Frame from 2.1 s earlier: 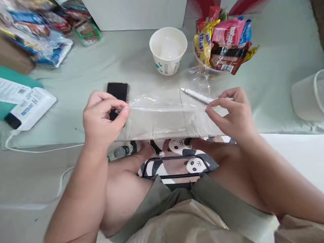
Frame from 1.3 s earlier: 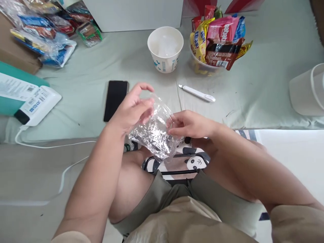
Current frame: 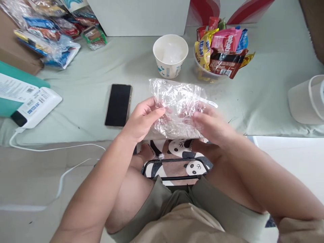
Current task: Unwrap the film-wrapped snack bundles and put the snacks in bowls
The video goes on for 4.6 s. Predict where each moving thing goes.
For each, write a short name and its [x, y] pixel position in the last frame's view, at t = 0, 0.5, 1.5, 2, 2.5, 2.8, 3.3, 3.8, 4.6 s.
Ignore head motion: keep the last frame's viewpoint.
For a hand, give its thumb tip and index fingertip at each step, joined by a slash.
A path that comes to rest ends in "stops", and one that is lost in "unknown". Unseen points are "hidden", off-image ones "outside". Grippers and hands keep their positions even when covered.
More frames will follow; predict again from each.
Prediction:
clear plastic film: [177, 109] [176, 120] [181, 92] [175, 76] [171, 63] [169, 57] [169, 57] [201, 32] outside
white paper cup with teal print: [171, 56] [171, 56] [171, 56] [171, 56] [171, 56] [171, 56] [171, 56] [193, 39] outside
clear bowl of colorful snacks: [221, 54] [221, 54] [221, 54] [221, 54] [221, 54] [221, 54] [221, 50] [264, 40] [308, 37]
left hand: [168, 110]/[165, 109] [153, 98]/[160, 110] [169, 99]/[170, 103] [151, 85]/[157, 94] [146, 88]/[151, 97] [147, 89]/[151, 97] [160, 82]/[149, 68] [198, 49]/[191, 45] [268, 6]/outside
right hand: [187, 113]/[184, 107] [203, 113]/[190, 124] [185, 88]/[189, 83] [167, 62]/[165, 61] unknown

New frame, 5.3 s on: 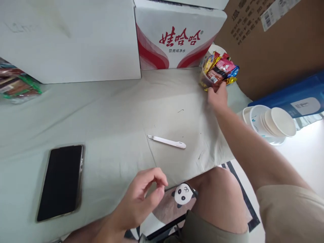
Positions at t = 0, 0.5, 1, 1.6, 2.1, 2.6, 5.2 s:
clear bowl of colorful snacks: [218, 72] [216, 63] [214, 54] [212, 59] stops
white paper cup with teal rainbow print: outside outside outside outside outside [91, 107] [93, 104]
left hand: [163, 185]/[162, 192] [160, 207]/[158, 201] [119, 197]/[136, 193] unknown

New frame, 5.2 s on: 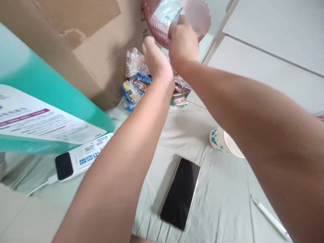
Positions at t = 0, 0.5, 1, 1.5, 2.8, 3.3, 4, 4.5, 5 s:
pink ribbed bowl with gold rim: [177, 19] [159, 73] outside [304, 181] hidden [301, 178] stops
bundle of blue and white snack packets: [168, 11] [150, 79] outside outside hidden hidden outside outside outside
film-wrapped red snack bundle: hidden [167, 89] outside [303, 193] hidden [179, 138] [179, 133] stops
white utility knife: [271, 218] [271, 218] [271, 218] [271, 218] [271, 218] hidden hidden [278, 214] outside
left hand: [138, 43]/[158, 44] [120, 109]/[103, 88] outside/[318, 237] [274, 209]/[279, 190] [312, 230]/[288, 197] [182, 150]/[175, 137] outside/[308, 214] [302, 235]/[280, 209] [277, 227]/[258, 203]

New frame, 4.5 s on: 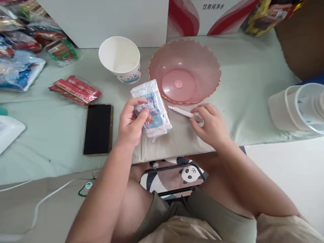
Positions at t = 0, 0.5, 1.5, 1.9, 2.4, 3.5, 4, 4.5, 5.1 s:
bundle of blue and white snack packets: [152, 109] [151, 119] [153, 115] [155, 115] [131, 112] [153, 125] [163, 141] [157, 132] [146, 124]
white utility knife: [185, 113] [182, 127] [170, 125] [165, 124] [158, 135] [181, 125] stops
clear plastic film: hidden hidden hidden hidden hidden [163, 145] [159, 167] [152, 102] [147, 101]
left hand: [151, 110]/[145, 103] [154, 119]/[147, 111] [160, 133]/[157, 117] [161, 132]/[158, 124] [147, 129]/[130, 118] [149, 118]/[139, 109] [168, 143]/[160, 115] [165, 133]/[156, 122] [134, 111]/[142, 115]
right hand: [193, 119]/[191, 115] [179, 137]/[176, 129] unknown

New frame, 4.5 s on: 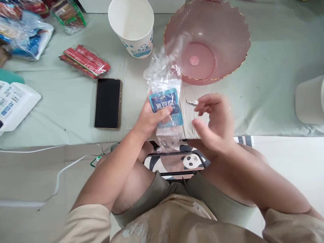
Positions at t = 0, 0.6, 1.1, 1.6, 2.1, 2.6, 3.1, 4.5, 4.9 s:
bundle of blue and white snack packets: [166, 109] [156, 101] [166, 110] [183, 103] [187, 81] [192, 57] stops
clear plastic film: [165, 73] [159, 72] [154, 70] [138, 94] [145, 94] [164, 106] [183, 109] [187, 102] [180, 107]
left hand: [175, 107]/[166, 99] [144, 83]/[151, 90] [148, 87]/[170, 93] [123, 86]/[136, 85] [124, 88]/[137, 85] [144, 89]/[159, 91] [166, 112]/[160, 93] [131, 79]/[135, 92] [139, 97]/[135, 80]
right hand: [188, 118]/[194, 103] [210, 92]/[217, 91] [171, 120]/[174, 108] [170, 117]/[179, 101] unknown

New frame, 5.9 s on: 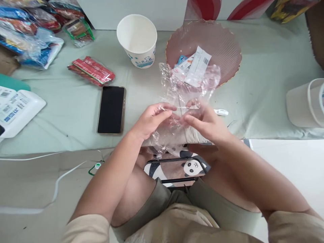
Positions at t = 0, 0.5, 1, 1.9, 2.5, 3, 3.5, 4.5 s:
film-wrapped red snack bundle: [92, 71] [92, 71] [92, 71] [92, 71] [92, 71] [92, 71] [92, 71] [172, 81]
clear plastic film: [182, 105] [182, 127] [188, 110] [180, 116] [170, 115] [133, 21] [121, 37] [88, 79]
left hand: [178, 114]/[177, 110] [164, 104]/[166, 111] [175, 116]/[172, 107] [169, 112]/[169, 106] [165, 119]/[170, 109] [148, 98]/[148, 95] [126, 90]/[126, 97] [86, 95]/[110, 113]
right hand: [181, 116]/[187, 111] [201, 110]/[193, 119] [191, 112]/[200, 93] [180, 121]/[182, 106] [171, 119]/[171, 106] [150, 34]/[139, 15] unknown

